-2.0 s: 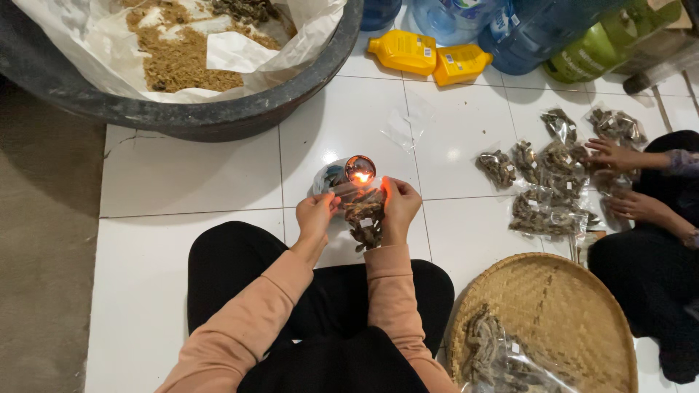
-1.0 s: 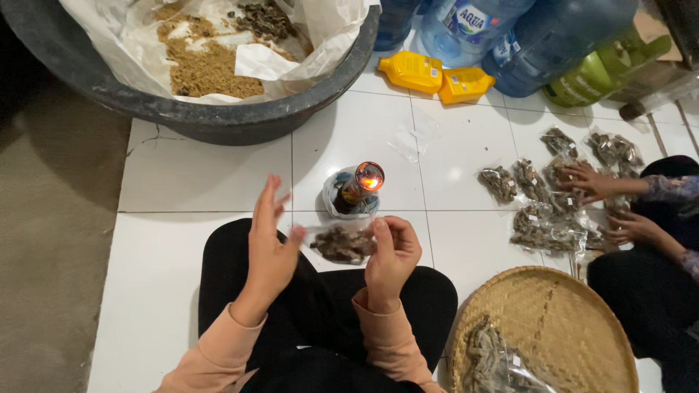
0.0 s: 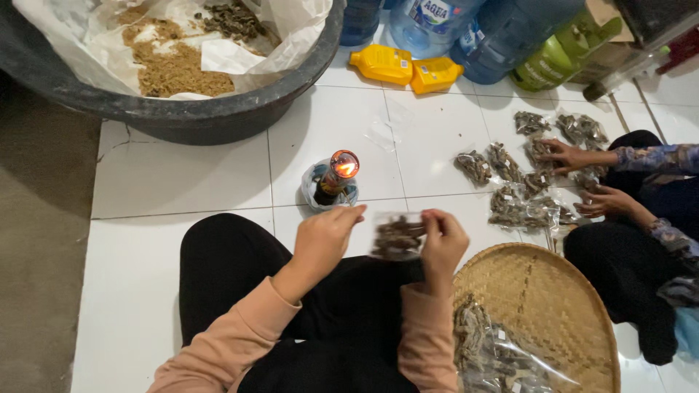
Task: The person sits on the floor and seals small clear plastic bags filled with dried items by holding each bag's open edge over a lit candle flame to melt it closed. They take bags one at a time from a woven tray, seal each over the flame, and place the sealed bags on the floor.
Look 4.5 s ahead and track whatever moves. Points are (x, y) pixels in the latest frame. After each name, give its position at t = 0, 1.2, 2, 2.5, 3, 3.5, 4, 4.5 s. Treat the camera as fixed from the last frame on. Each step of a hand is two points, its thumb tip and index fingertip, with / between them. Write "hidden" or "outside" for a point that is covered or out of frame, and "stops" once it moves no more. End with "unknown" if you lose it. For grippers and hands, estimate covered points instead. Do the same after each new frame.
small clear bag of dried items: (398, 236) (433, 217) (433, 217) hidden hidden hidden hidden hidden
small clear bag of dried items: hidden (515, 375) (496, 292) (356, 246) (348, 273) (347, 269) (339, 271) (355, 276)
left hand: (354, 221)/(362, 210) (322, 231)/(319, 221) (411, 301)/(415, 228) (355, 230)/(362, 227) (348, 273)/(351, 248) (354, 289)/(344, 247) (347, 292)/(346, 251) (346, 275)/(350, 260)
right hand: (427, 214)/(425, 214) (526, 354)/outside (527, 313)/(530, 313) (390, 232)/(388, 220) (377, 244)/(374, 234) (365, 279)/(361, 264) (352, 276)/(353, 262) (384, 261)/(378, 246)

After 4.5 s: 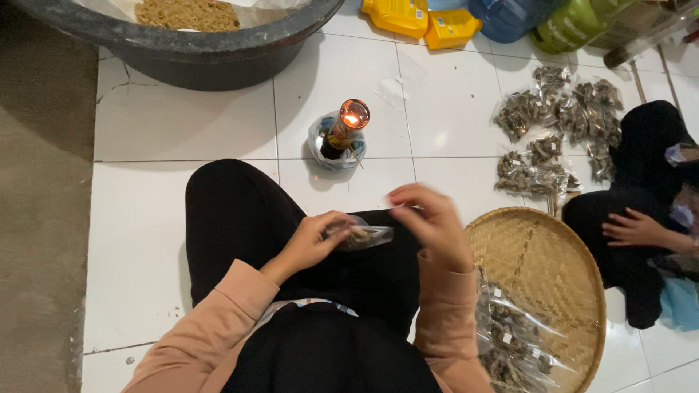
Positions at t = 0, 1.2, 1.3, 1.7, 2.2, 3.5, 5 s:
small clear bag of dried items: (358, 234) (346, 222) (351, 224) (343, 223) (342, 229) (364, 227) (336, 193)
left hand: (349, 233)/(353, 218) (332, 203)/(336, 203) (330, 197)/(333, 197) (329, 199)/(333, 189) (331, 213)/(334, 207) (344, 223)/(351, 201) (331, 158)/(328, 161)
right hand: (389, 218)/(384, 203) (376, 201)/(366, 196) (382, 199)/(373, 196) (376, 206)/(372, 198) (372, 221)/(372, 215) (386, 218)/(387, 215) (355, 156)/(351, 159)

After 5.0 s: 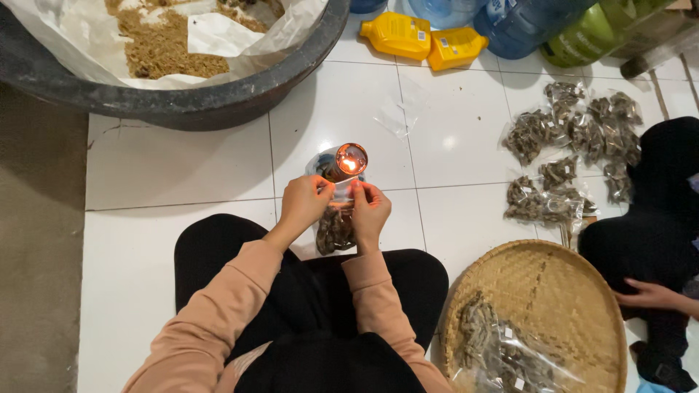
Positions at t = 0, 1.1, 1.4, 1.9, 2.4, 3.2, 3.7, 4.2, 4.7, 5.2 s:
small clear bag of dried items: (337, 222) (334, 219) (337, 216) (343, 216) (334, 217) (338, 214) (339, 214) (336, 214) (340, 211) (345, 209)
right hand: (356, 183)/(352, 185) (355, 179)/(352, 182) (359, 177)/(356, 179) (366, 175)/(364, 179) (355, 176)/(353, 179) (360, 174)/(358, 177) (359, 174)/(361, 176) (357, 173)/(369, 182) (365, 173)/(376, 184) (372, 173)/(383, 184)

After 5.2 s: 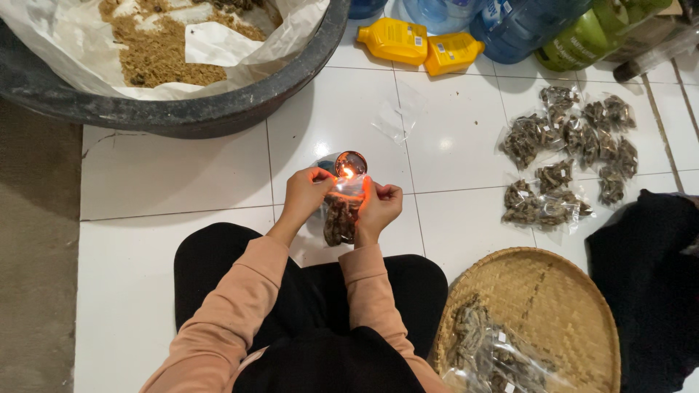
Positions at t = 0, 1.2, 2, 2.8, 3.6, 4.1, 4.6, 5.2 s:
small clear bag of dried items: (343, 214) (349, 213) (345, 211) (344, 210) (352, 210) (356, 211) (359, 212) (366, 212)
left hand: (332, 180)/(330, 180) (332, 183)/(330, 184) (328, 182)/(326, 185) (325, 182)/(323, 184) (328, 181)/(326, 183) (331, 181)/(329, 183) (338, 181)/(336, 186) (344, 180)/(344, 184)
right hand: (369, 178)/(381, 189) (377, 178)/(388, 190) (374, 176)/(385, 188) (373, 176)/(384, 188) (382, 175)/(391, 188) (386, 175)/(396, 189) (391, 176)/(402, 191) (399, 178)/(408, 192)

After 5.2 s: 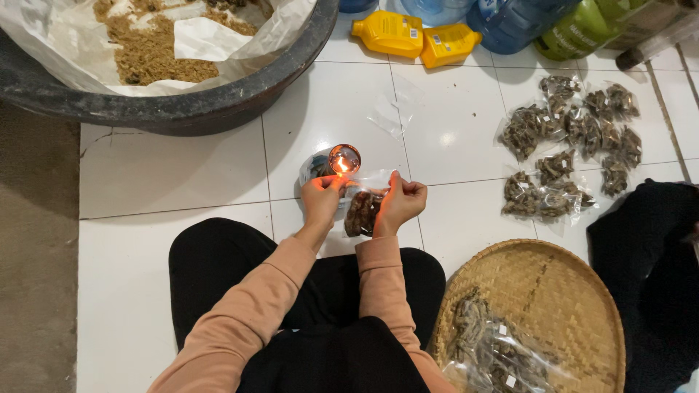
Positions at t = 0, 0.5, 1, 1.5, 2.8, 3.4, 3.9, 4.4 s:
small clear bag of dried items: (365, 207) (371, 208) (372, 208) (366, 206) (336, 207) (355, 200) (366, 202) (373, 205)
left hand: (342, 176)/(343, 180) (349, 177)/(351, 180) (349, 178)/(350, 180) (339, 178)/(340, 179) (305, 183)/(307, 185) (327, 173)/(327, 174) (340, 173)/(341, 174) (349, 174)/(352, 178)
right hand: (397, 172)/(407, 186) (405, 173)/(414, 188) (404, 171)/(413, 187) (397, 168)/(406, 183) (363, 167)/(374, 180) (385, 162)/(395, 177) (398, 165)/(408, 180) (405, 169)/(415, 185)

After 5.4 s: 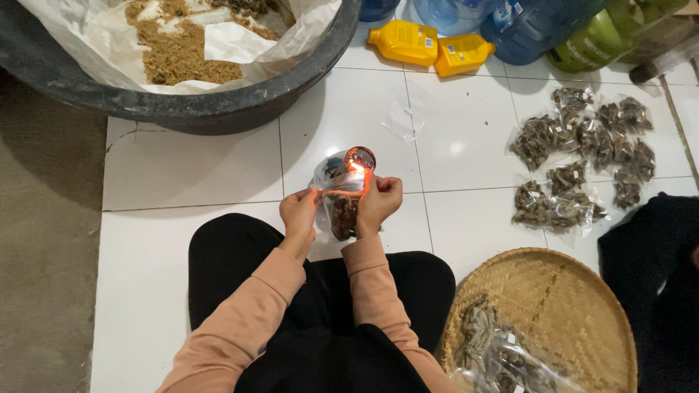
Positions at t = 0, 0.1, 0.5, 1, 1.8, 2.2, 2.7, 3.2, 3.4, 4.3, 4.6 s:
small clear bag of dried items: (343, 210) (339, 212) (346, 222) (363, 258) (445, 206) (513, 207) stops
small clear bag of dried items: (478, 325) (478, 325) (478, 325) (478, 325) hidden hidden (456, 312) (456, 308) (453, 314) (478, 302) (395, 265)
left hand: (313, 189)/(314, 190) (310, 191)/(311, 193) (313, 204)/(304, 190) (351, 224)/(354, 216) (354, 218)/(348, 215) (299, 207)/(295, 188) (331, 217)/(329, 201) (334, 225)/(333, 210) (341, 231)/(341, 218) (411, 303)/(422, 249) (395, 294)/(410, 240)
right hand: (371, 171)/(380, 185) (367, 173)/(376, 187) (376, 192)/(387, 209) (380, 222)/(382, 208) (480, 189)/(476, 189) (503, 269)/(516, 276) (460, 290)/(477, 287) (446, 294)/(453, 282) (438, 308)/(447, 297) (495, 306)/(503, 301) (405, 270)/(421, 250)

